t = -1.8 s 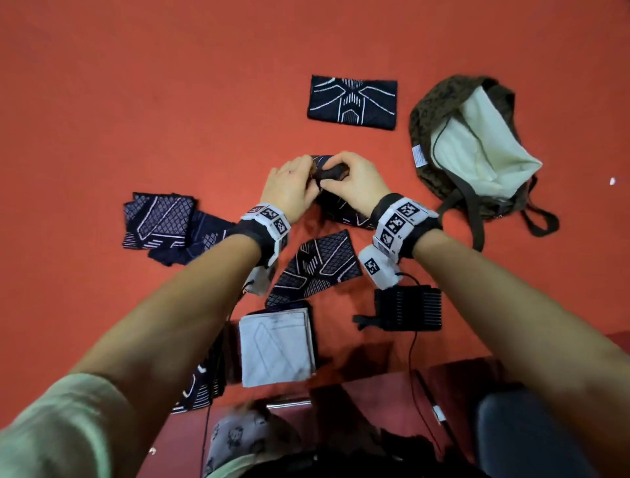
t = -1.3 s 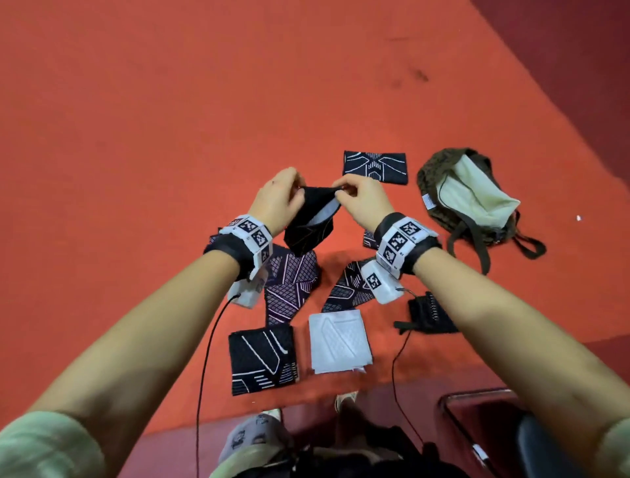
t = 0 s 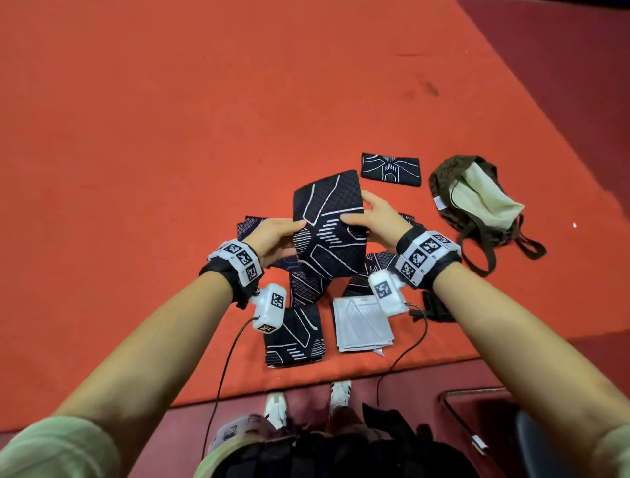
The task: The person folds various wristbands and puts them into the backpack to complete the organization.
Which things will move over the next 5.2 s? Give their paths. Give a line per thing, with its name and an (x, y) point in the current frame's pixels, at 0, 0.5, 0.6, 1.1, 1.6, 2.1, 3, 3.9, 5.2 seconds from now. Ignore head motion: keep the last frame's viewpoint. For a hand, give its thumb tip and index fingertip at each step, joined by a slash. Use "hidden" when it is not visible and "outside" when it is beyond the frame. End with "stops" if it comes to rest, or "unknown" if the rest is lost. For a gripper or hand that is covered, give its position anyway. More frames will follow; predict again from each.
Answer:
black sleeve with white lines: (330, 224) (322, 225) (324, 226) (321, 262) (295, 252) (298, 275) (302, 280) (292, 313) (303, 331)
left hand: (306, 225)/(310, 230) (288, 236)/(299, 229) (274, 235)/(287, 234) (301, 249)/(305, 240) (277, 245)/(272, 241) (289, 253)/(285, 251) (303, 267)/(288, 262) (277, 295)/(278, 287) (294, 333)/(293, 317)
right hand: (340, 216)/(340, 198) (353, 220)/(342, 211) (353, 223)/(342, 219) (344, 237)/(314, 237) (321, 243)/(334, 248) (322, 254)/(329, 256) (302, 237)/(302, 253) (305, 294)/(307, 277) (310, 307)/(312, 301)

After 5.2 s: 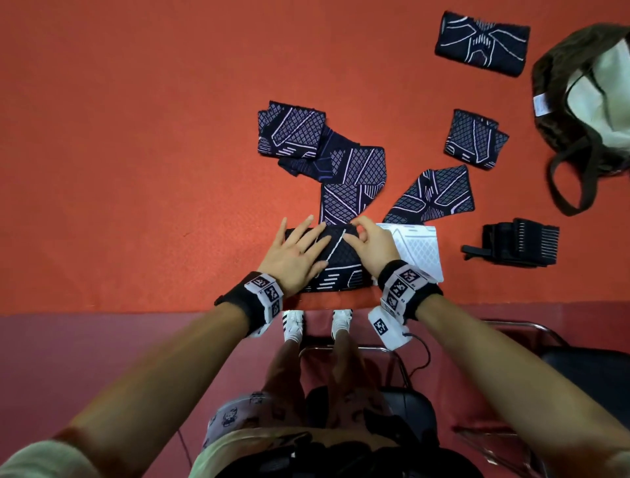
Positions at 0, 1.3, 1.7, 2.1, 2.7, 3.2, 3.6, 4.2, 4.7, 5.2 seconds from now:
black sleeve with white lines: (482, 43) (482, 43) (482, 43) (482, 43) (482, 43) (522, 57) (561, 76) (490, 77) (394, 138) (391, 171)
left hand: (324, 263)/(323, 242) (411, 153)/(419, 113) (508, 88)/(514, 54) (508, 82)/(508, 60) (472, 82)/(475, 56) (509, 59)/(504, 55) (586, 34)/(590, 36) (466, 62)/(483, 41) (353, 111)/(367, 105) (326, 148)/(357, 157)
right hand: (345, 233)/(349, 226) (448, 181)/(463, 151) (541, 122)/(548, 103) (545, 91)/(546, 86) (508, 69)/(513, 73) (547, 54)/(567, 49) (603, 45)/(569, 76) (546, 64)/(538, 45) (456, 117)/(433, 94) (453, 128)/(429, 120)

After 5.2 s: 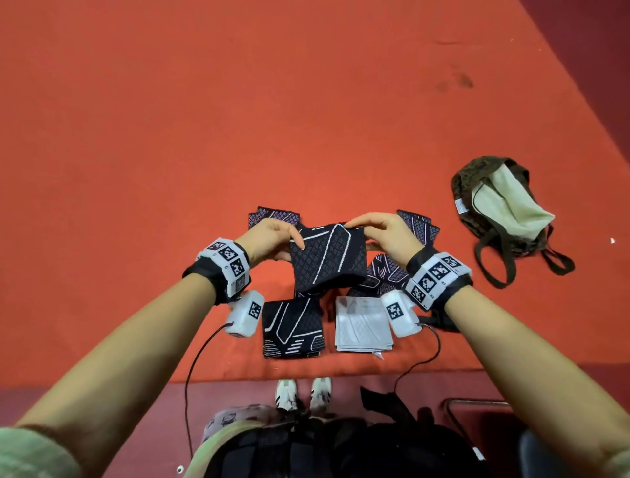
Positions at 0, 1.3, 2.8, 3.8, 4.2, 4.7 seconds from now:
black sleeve with white lines: (328, 257) (314, 247) (292, 299) (296, 328) stops
left hand: (285, 243)/(301, 249) (309, 217)/(315, 223) (274, 276)/(276, 275) (294, 338)/(290, 308) (295, 349)/(292, 305) (300, 263)/(302, 251)
right hand: (363, 230)/(346, 226) (342, 230)/(348, 235) (305, 274)/(308, 275) (303, 337)/(302, 299) (303, 355)/(303, 308) (330, 280)/(332, 271)

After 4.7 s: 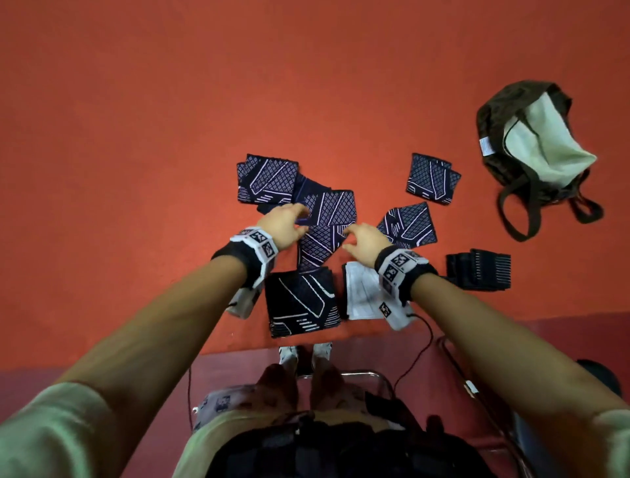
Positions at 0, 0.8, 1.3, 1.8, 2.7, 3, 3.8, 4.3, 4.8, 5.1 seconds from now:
purple patterned sleeve: (326, 225) (333, 216) (349, 179) (392, 187) (423, 236) (412, 237) (414, 235) (392, 246) (397, 288) (401, 286)
left hand: (307, 228)/(308, 212) (318, 230)/(315, 224) (308, 140)/(303, 140) (297, 161)/(322, 163) (405, 206)/(394, 194) (390, 207)/(387, 202) (372, 202)/(387, 186) (368, 256)/(380, 230) (384, 304)/(378, 280) (388, 304)/(384, 283)
right hand: (343, 245)/(344, 234) (352, 224)/(349, 224) (375, 183)/(380, 179) (445, 156)/(449, 156) (411, 182)/(409, 188) (404, 187)/(409, 190) (421, 190)/(439, 200) (409, 246)/(401, 221) (410, 283)/(405, 270) (413, 282)/(403, 256)

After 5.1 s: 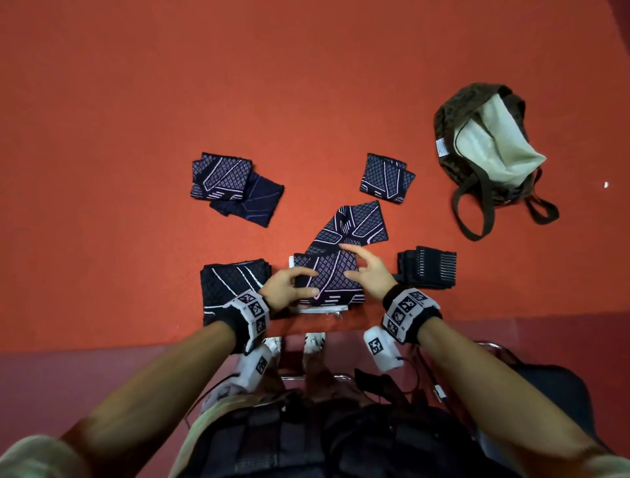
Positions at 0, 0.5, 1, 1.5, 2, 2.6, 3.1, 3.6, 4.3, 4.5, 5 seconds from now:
purple patterned sleeve: (349, 227) (349, 227) (349, 227) (371, 213) (363, 215) (384, 169) (376, 175) (379, 164) (370, 192) (366, 190) (365, 195)
left hand: (316, 295)/(316, 276) (301, 300)/(307, 270) (322, 300)/(308, 259) (349, 213)/(344, 198) (343, 218)/(341, 208) (353, 169)/(348, 168) (346, 159)/(353, 144) (340, 136)/(336, 138) (333, 185)/(326, 177) (328, 181)/(317, 177) (324, 186)/(312, 162)
right hand: (345, 275)/(337, 250) (334, 299)/(331, 260) (330, 301)/(331, 263) (377, 240)/(381, 233) (373, 238)/(379, 237) (401, 169)/(396, 169) (391, 164)/(395, 141) (398, 146)/(396, 143) (387, 157)/(400, 159) (378, 182)/(380, 185) (372, 178)/(388, 178)

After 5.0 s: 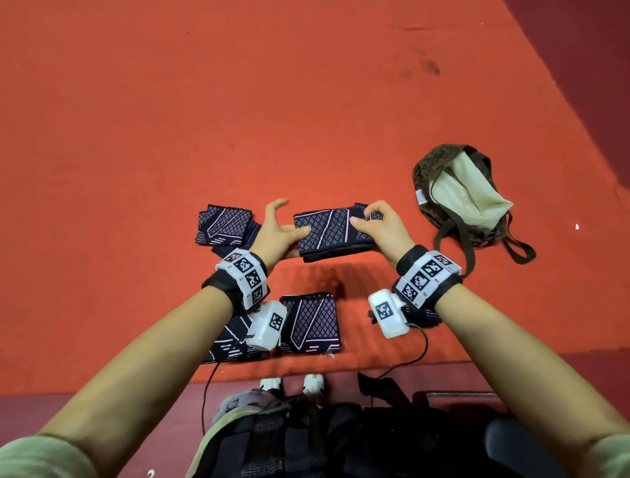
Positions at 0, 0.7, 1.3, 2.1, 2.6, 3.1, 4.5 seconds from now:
purple patterned sleeve: (335, 233) (325, 255) (315, 296) (311, 321) (312, 320) (301, 320) (301, 320)
purple patterned sleeve: (222, 226) (222, 226) (222, 226) (222, 226) (222, 226) (222, 226) (205, 195)
left hand: (307, 229)/(297, 209) (318, 228)/(316, 233) (300, 282)/(296, 262) (288, 330)/(295, 295) (318, 340)/(306, 299) (268, 271)/(261, 248) (199, 205)/(202, 181)
right hand: (347, 221)/(361, 221) (327, 254)/(319, 234) (331, 287)/(332, 271) (323, 332)/(320, 297) (320, 330)/(319, 296) (278, 271)/(279, 252) (207, 205)/(203, 200)

